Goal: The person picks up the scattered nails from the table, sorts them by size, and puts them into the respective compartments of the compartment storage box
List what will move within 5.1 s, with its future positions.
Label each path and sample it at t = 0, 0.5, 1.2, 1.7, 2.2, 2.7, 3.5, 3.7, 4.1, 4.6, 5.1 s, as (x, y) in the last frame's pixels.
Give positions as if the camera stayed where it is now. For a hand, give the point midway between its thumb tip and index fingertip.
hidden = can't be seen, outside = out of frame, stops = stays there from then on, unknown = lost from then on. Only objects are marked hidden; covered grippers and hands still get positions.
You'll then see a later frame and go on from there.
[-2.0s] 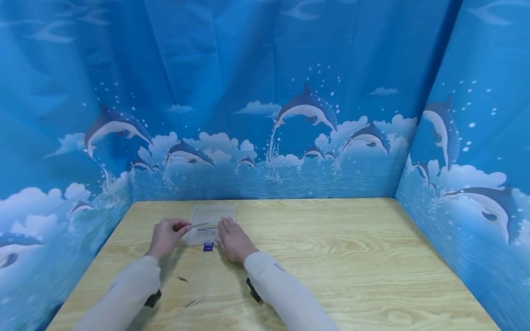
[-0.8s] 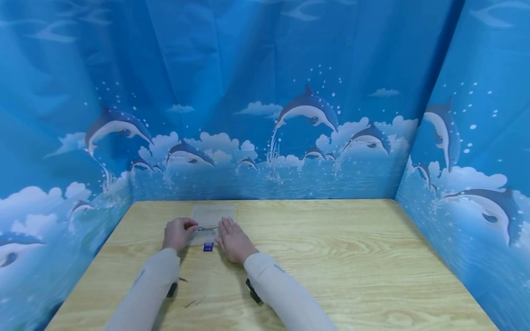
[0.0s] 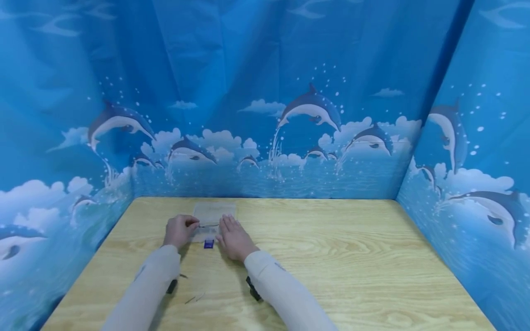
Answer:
short dark nail: (184, 276) (184, 276) (184, 276) (184, 276) (184, 275) (183, 275) (179, 266) (180, 253) (186, 238) (194, 230) (197, 230)
left hand: (197, 223) (193, 228) (173, 264) (177, 276) (178, 275) (178, 275) (178, 266) (178, 254) (182, 239) (190, 231) (192, 231)

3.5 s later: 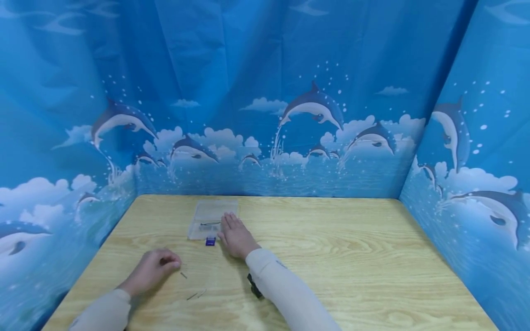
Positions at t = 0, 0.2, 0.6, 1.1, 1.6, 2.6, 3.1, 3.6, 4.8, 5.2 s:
short dark nail: (181, 264) (182, 251) (188, 236) (196, 228) (199, 228) (201, 229) (202, 230) hidden hidden hidden
left hand: (180, 264) (180, 251) (184, 237) (191, 228) (194, 229) (195, 229) (195, 230) (190, 237) (181, 272) (180, 272)

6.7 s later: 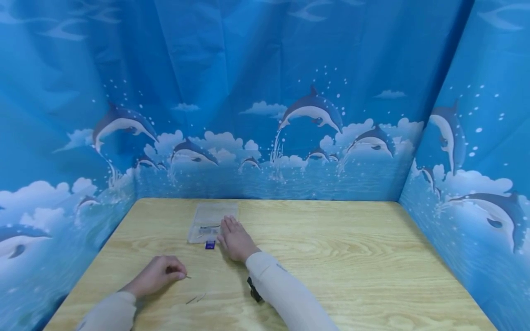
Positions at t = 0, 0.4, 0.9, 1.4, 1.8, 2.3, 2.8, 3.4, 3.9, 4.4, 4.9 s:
short dark nail: (188, 277) (188, 275) (187, 263) (191, 237) (198, 231) (200, 231) (201, 232) (202, 233) (202, 234) hidden hidden
left hand: (185, 276) (185, 275) (184, 261) (187, 237) (193, 230) (195, 231) (196, 231) (197, 232) (196, 234) (196, 253) (191, 274)

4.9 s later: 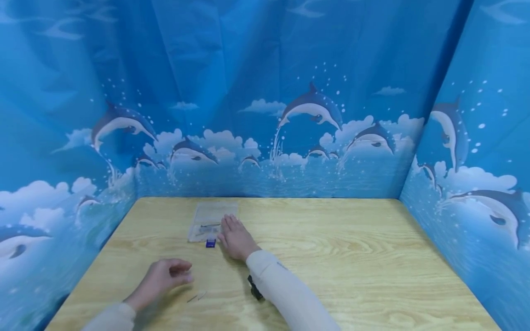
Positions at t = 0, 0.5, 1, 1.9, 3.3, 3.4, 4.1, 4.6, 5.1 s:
short dark nail: (192, 299) (192, 299) (194, 298) (193, 297) (190, 268) (190, 262) (197, 238) (199, 233) (201, 231)
left hand: (191, 273) (191, 291) (190, 299) (187, 300) (185, 268) (186, 262) (192, 239) (194, 233) (197, 231)

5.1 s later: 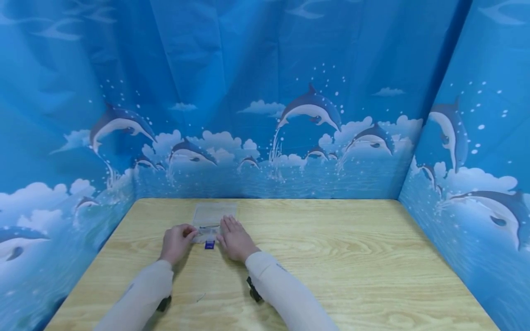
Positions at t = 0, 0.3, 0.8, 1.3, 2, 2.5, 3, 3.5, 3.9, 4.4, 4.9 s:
left hand: (195, 233) (196, 232) (196, 232) (193, 233) (191, 260) (193, 288) (196, 302) stops

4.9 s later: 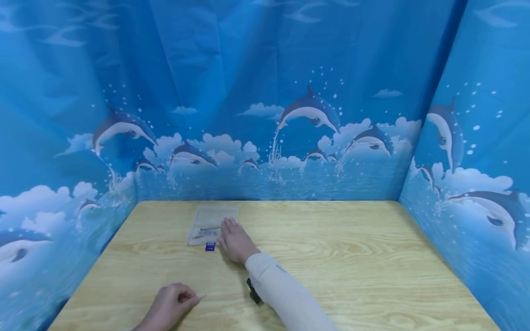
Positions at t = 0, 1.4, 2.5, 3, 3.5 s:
thin silver nail: (202, 297) (194, 240) (199, 234) stops
left hand: (197, 302) (188, 242) (195, 235) stops

